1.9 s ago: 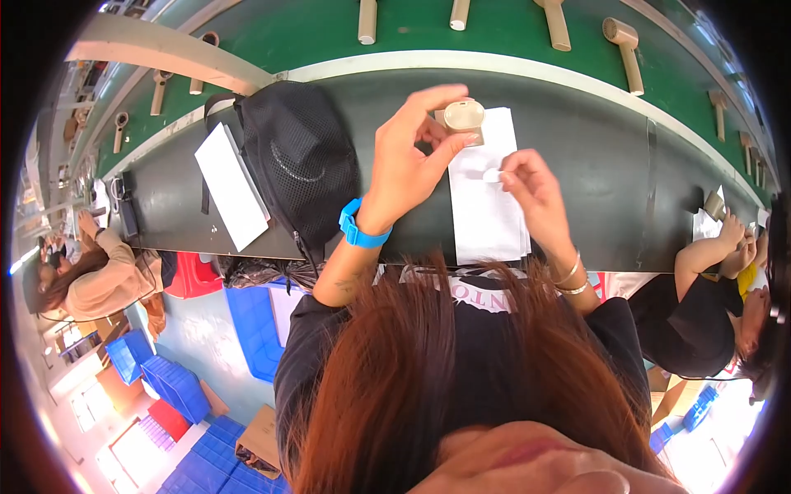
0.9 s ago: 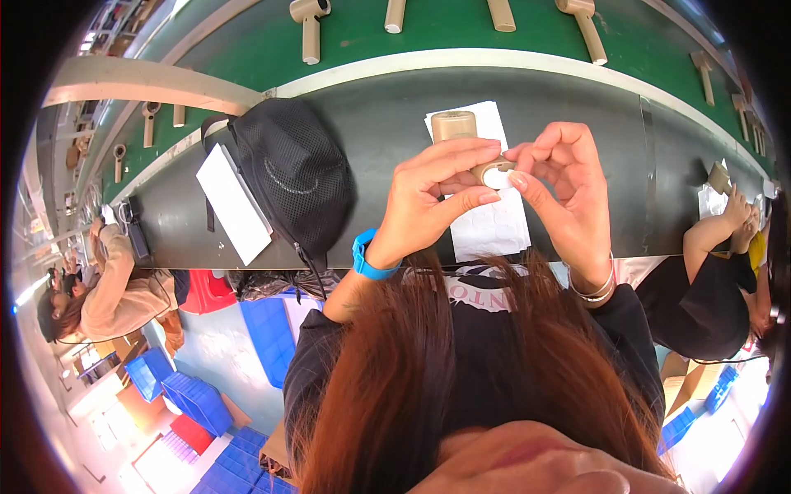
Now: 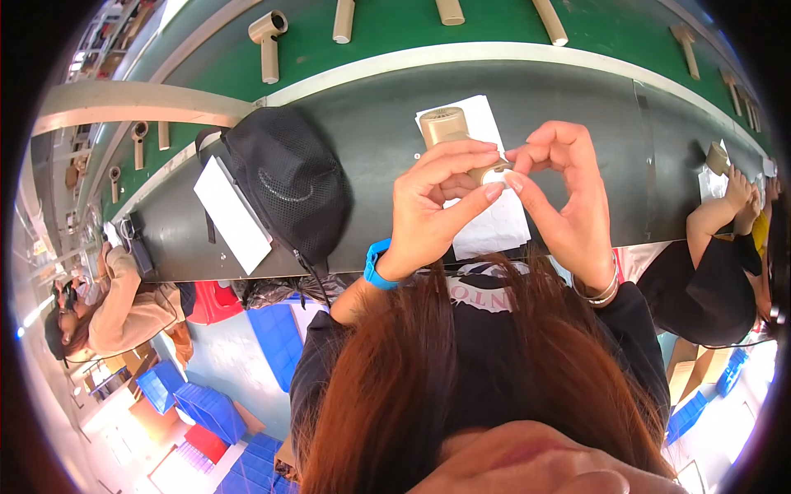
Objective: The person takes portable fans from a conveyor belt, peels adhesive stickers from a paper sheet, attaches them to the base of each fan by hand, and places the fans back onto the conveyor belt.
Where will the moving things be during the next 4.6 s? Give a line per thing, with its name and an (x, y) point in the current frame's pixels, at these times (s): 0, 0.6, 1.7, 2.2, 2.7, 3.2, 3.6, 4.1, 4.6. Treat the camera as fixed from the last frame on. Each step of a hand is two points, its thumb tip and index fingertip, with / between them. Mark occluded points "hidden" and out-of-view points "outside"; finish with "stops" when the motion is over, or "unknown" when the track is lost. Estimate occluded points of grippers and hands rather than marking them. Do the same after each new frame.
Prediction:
beige portable fan: (459, 138) (458, 142) outside outside stops
beige portable fan: (450, 11) (450, 11) outside (378, 78) (406, 127) (425, 123) (427, 126) (437, 119) (457, 131)
small white round sticker: (494, 178) (500, 186) hidden hidden outside stops
small white round sticker: hidden hidden hidden hidden hidden hidden hidden (496, 149) (523, 141)
left hand: (494, 191)/(496, 157) (499, 198)/(501, 163) (388, 24)/(386, 10) (388, 58)/(355, 48) (413, 137)/(399, 97) (437, 129)/(427, 85) (440, 144)/(426, 99) (438, 138)/(416, 97) (453, 164)/(447, 124)
right hand: (514, 179)/(534, 142) (524, 179)/(543, 137) (529, 4)/outside (530, 10)/outside (471, 192)/(469, 178) (466, 177)/(462, 168) (464, 185)/(462, 178) (504, 148)/(507, 144) (537, 139)/(543, 130)

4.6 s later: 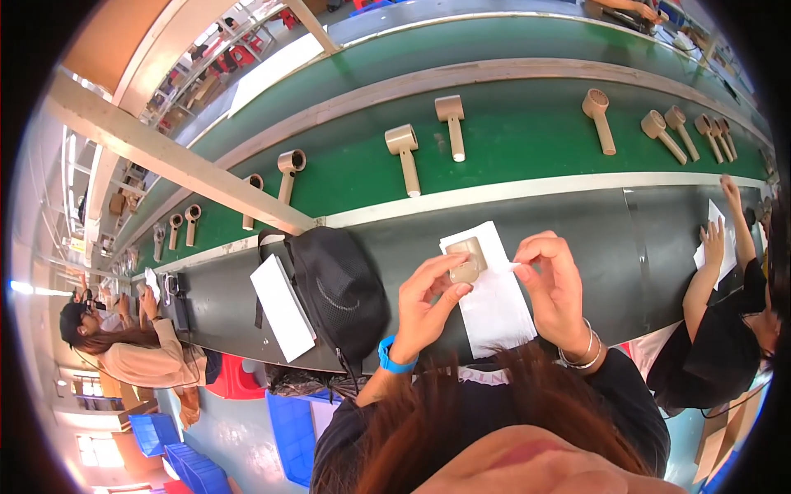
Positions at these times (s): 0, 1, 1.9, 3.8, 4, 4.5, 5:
beige portable fan: (465, 263) (461, 264) (463, 264) (434, 263) (400, 278) (468, 147) (440, 170)
small white round sticker: (508, 267) (476, 289) (479, 290) (442, 271) (409, 276) (486, 179) (472, 165)
left hand: (464, 286)/(460, 256) (481, 303)/(485, 270) (484, 304)/(491, 275) (459, 273)/(456, 255) (450, 258)/(436, 257) (367, 155)/(360, 147) (296, 169)/(286, 180)
right hand: (519, 264)/(521, 257) (502, 287)/(518, 263) (504, 289)/(520, 265) (465, 270)/(458, 246) (451, 269)/(445, 251) (525, 161)/(499, 143) (530, 151)/(511, 134)

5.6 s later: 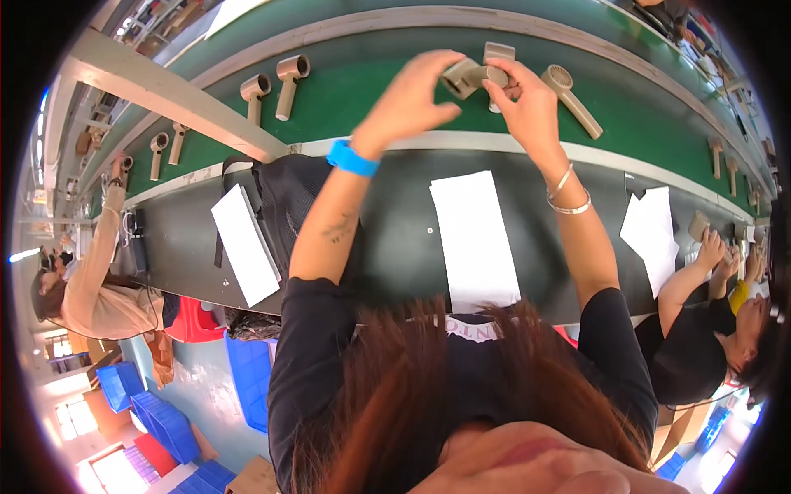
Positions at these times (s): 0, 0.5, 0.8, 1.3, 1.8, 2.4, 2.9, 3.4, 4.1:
beige portable fan: (476, 78) (429, 210) (446, 235) (448, 224) (475, 192) (450, 199) (476, 207) (481, 206) hidden
small white round sticker: hidden hidden hidden hidden (488, 224) (506, 206) (522, 223) (506, 244) (495, 242)
left hand: (451, 97)/(456, 54) (454, 154)/(444, 150) (465, 191)/(460, 191) (463, 186)/(459, 189) (492, 203)/(474, 157) (458, 216)/(437, 174) (471, 236)/(476, 206) (483, 247)/(490, 209) unknown
right hand: (488, 89)/(488, 64) (482, 244)/(483, 234) (478, 245)/(481, 237) (484, 240)/(484, 235) (500, 223)/(501, 223) (519, 211)/(523, 205) (535, 226)/(536, 219) (523, 244)/(548, 208) (510, 241)/(534, 210)

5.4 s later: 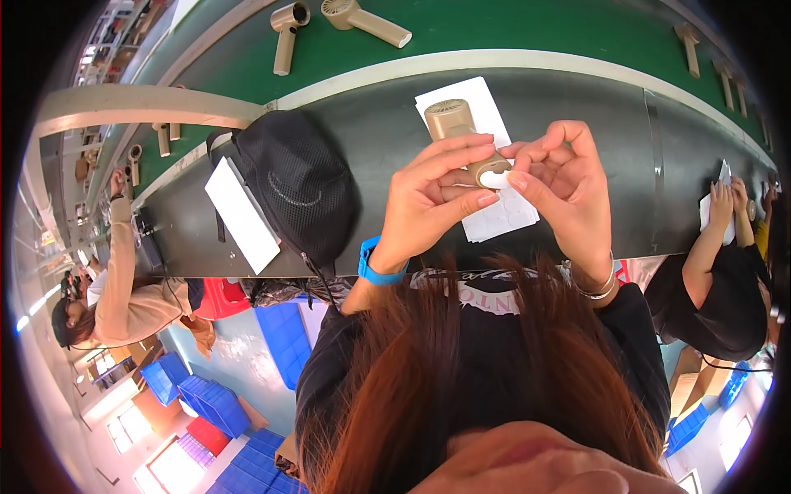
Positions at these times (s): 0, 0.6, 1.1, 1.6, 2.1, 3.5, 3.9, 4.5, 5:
beige portable fan: (462, 136) (465, 132) (470, 131) (485, 133) (487, 136) (507, 123) (433, 110) (434, 8) outside
beige portable fan: (362, 20) (362, 20) (362, 20) (362, 20) (362, 20) (362, 20) (362, 20) (278, 64) (251, 84)
small white round sticker: (494, 179) (497, 179) (501, 176) (509, 175) (521, 175) (519, 123) (462, 136) (416, 30) (309, 1)
left hand: (487, 196)/(490, 147) (493, 200)/(493, 144) (494, 193)/(498, 147) (492, 180)/(498, 151) (505, 182)/(510, 159) (484, 111)/(496, 116) (469, 123)/(473, 120) (203, 465)/(193, 450) (156, 418)/(129, 387)
right hand: (513, 176)/(540, 143) (514, 174)/(541, 144) (517, 173)/(545, 145) (516, 174)/(545, 147) (530, 177)/(557, 153) (482, 152)/(473, 109) (489, 115)/(460, 89) outside (260, 102)/(256, 95)

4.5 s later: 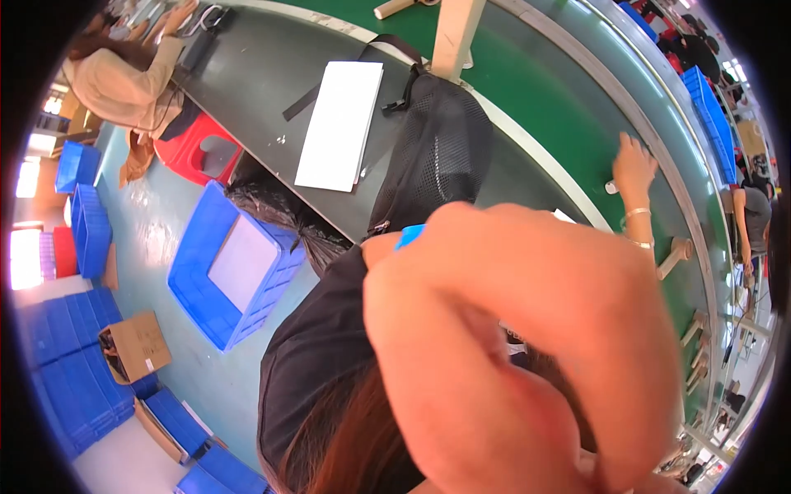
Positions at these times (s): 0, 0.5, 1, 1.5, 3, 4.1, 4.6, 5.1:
beige portable fan: (620, 182) (644, 115) stops
beige portable fan: (525, 78) (467, 47) (646, 107) (668, 208) (725, 222) (705, 285) (695, 271) (713, 291)
small white round sticker: (611, 188) (654, 160) stops
left hand: outside/(530, 478) (384, 418)/(588, 332) (298, 130)/(249, 30) (609, 171)/(614, 164) (684, 223)/(693, 200) (680, 229)/(683, 213) (662, 205)/(652, 198) (694, 280)/(689, 202)
right hand: (625, 157)/(621, 136) (448, 64)/(449, 54) (623, 134)/(633, 119) (641, 221)/(653, 211) (678, 241)/(699, 219) (677, 261)/(697, 241) (680, 265)/(693, 243) (681, 292)/(691, 266)

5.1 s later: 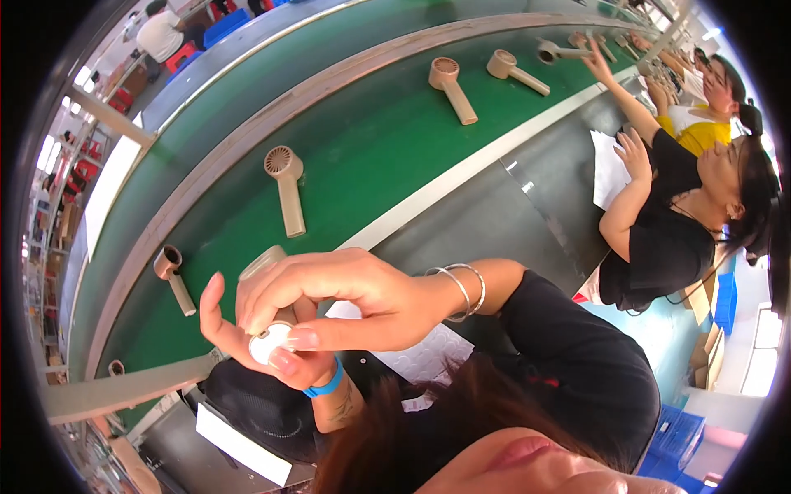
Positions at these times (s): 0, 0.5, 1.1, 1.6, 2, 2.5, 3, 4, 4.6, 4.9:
beige portable fan: (271, 303) (286, 260) (338, 136) (316, 222) stops
beige portable fan: (287, 184) (287, 184) (282, 196) (264, 259) (325, 287) (390, 313) (408, 313) (397, 319) (404, 328) (405, 328)
small white round sticker: hidden hidden hidden hidden hidden hidden hidden (435, 330) (442, 351) (443, 351)
white sticker backing sheet: (408, 342) (408, 342) (408, 342) (408, 342) (417, 291) (409, 313) stops
left hand: (268, 338)/(216, 261) (332, 261)/(275, 194) (305, 225)/(281, 210) (238, 222)/(204, 220) (278, 230)/(279, 217) (377, 255)/(391, 256) (394, 260)/(406, 262) (432, 334)/(407, 312) (442, 356)/(426, 327) (444, 357)/(429, 328)
right hand: (300, 338)/(262, 322) (324, 281)/(286, 267) (373, 150)/(351, 135) (377, 290)/(357, 274) (409, 295)/(391, 269) (436, 277)/(430, 269) (438, 292)/(438, 285) (448, 321)/(449, 285) (455, 338)/(458, 311) (456, 338)/(457, 311)

